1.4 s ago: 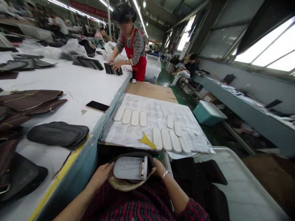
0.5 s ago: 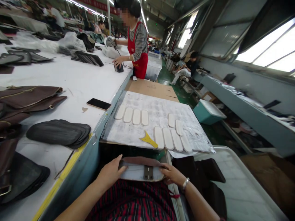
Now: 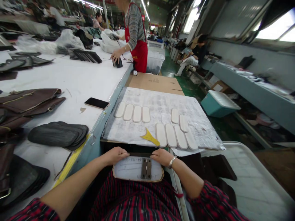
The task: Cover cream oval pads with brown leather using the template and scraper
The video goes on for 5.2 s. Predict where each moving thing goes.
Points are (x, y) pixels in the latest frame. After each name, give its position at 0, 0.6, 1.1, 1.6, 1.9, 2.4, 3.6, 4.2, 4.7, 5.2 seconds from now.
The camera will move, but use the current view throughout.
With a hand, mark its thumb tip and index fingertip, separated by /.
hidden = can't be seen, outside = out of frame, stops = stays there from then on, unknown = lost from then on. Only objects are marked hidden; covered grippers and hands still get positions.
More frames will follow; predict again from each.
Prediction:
left hand: (129, 155)/(127, 161) (115, 163)/(111, 170) (117, 163)/(114, 170) (116, 165)/(112, 173) (116, 167)/(113, 174) (118, 167)/(114, 171) (117, 174)/(114, 173) (114, 162)/(111, 170) (114, 161)/(114, 170) (117, 163)/(111, 170)
right hand: (151, 156)/(154, 162) (160, 169)/(162, 175) (162, 167)/(164, 176) (162, 170)/(166, 178) (164, 166)/(164, 174) (160, 170)/(161, 174) (158, 176)/(160, 173) (163, 170)/(163, 175) (163, 164)/(161, 174) (162, 166)/(161, 174)

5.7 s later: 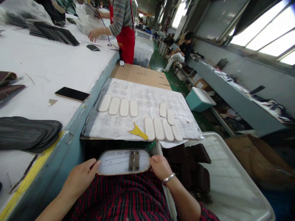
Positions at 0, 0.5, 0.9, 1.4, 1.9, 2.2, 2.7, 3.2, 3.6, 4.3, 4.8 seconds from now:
cream oval pad: (149, 129) (149, 129) (149, 129) (149, 129) (143, 131) (144, 126) (147, 117) (155, 120) (148, 119) (148, 146) (127, 165)
yellow plastic scraper: (138, 131) (138, 131) (138, 131) (138, 131) (138, 131) (135, 131) (138, 127) (143, 130) (127, 127) stops
left hand: (99, 162)/(95, 172) (103, 166)/(97, 171) (107, 155)/(108, 149) (105, 154)/(107, 146) (121, 132)/(121, 131) (124, 140)/(131, 129) (131, 135)/(133, 125) (136, 134)/(139, 129) (140, 120)/(139, 116) (75, 142)/(96, 131) (106, 167)/(101, 155)
right hand: (151, 159)/(153, 168) (147, 162)/(150, 168) (147, 156)/(147, 152) (151, 142)/(149, 143) (144, 138)/(142, 142) (147, 133)/(146, 136) (153, 126)/(152, 129) (157, 128)/(156, 131) (155, 129)/(154, 130) (157, 158)/(150, 139) (141, 175)/(137, 154)

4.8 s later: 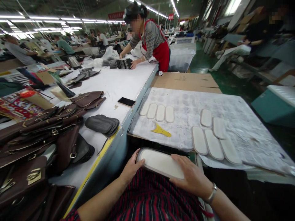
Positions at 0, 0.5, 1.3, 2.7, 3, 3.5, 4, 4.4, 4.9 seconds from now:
brown leather bag body: (159, 149) (158, 150) (156, 149) (158, 151) (158, 151) (159, 154) (158, 155) (158, 154) (159, 152)
left hand: (144, 159)/(140, 149) (141, 158)/(140, 149) (155, 178)/(160, 163) (161, 183)/(176, 169) (161, 186)/(177, 168) (161, 195)/(177, 173) (160, 193)/(177, 176) (159, 190)/(177, 176) (159, 175)/(176, 172)
right hand: (173, 178)/(171, 157) (170, 178)/(167, 158) (169, 181)/(164, 156) (186, 167)/(187, 169) (188, 168)/(187, 172) (187, 170)/(186, 173) (189, 176)/(186, 176) (191, 173)/(186, 176) (186, 173)/(190, 177)

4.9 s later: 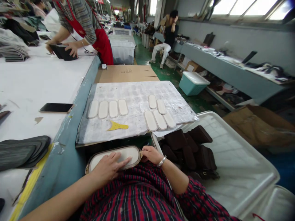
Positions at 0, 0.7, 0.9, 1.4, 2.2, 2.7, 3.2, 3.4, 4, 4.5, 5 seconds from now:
left hand: (117, 170)/(131, 158) (117, 166)/(131, 157) (119, 167)/(132, 157) (122, 172)/(131, 159) (85, 163)/(89, 165) (90, 164)/(88, 164) (92, 151)/(101, 143) (105, 156)/(114, 145) (110, 157)/(120, 146) (107, 158)/(117, 146) (95, 158)/(109, 152)
right hand: (140, 153)/(142, 155) (143, 151)/(143, 156) (141, 153)/(140, 157) (135, 155)/(140, 159) (134, 152)/(138, 156) (135, 154)/(139, 157) (137, 136)/(134, 140) (129, 139)/(125, 147) (125, 146)/(120, 149) (119, 148)/(117, 152) (114, 150)/(113, 157)

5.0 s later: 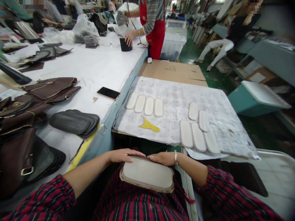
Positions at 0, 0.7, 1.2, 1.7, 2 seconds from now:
left hand: (134, 161)/(145, 157) (127, 155)/(141, 156) (125, 150)/(137, 156) (127, 147)/(142, 156) (127, 147)/(143, 157)
right hand: (151, 158)/(145, 162) (139, 156)/(136, 158) (126, 156)/(126, 156) (151, 160)/(145, 158) (161, 164)/(155, 160)

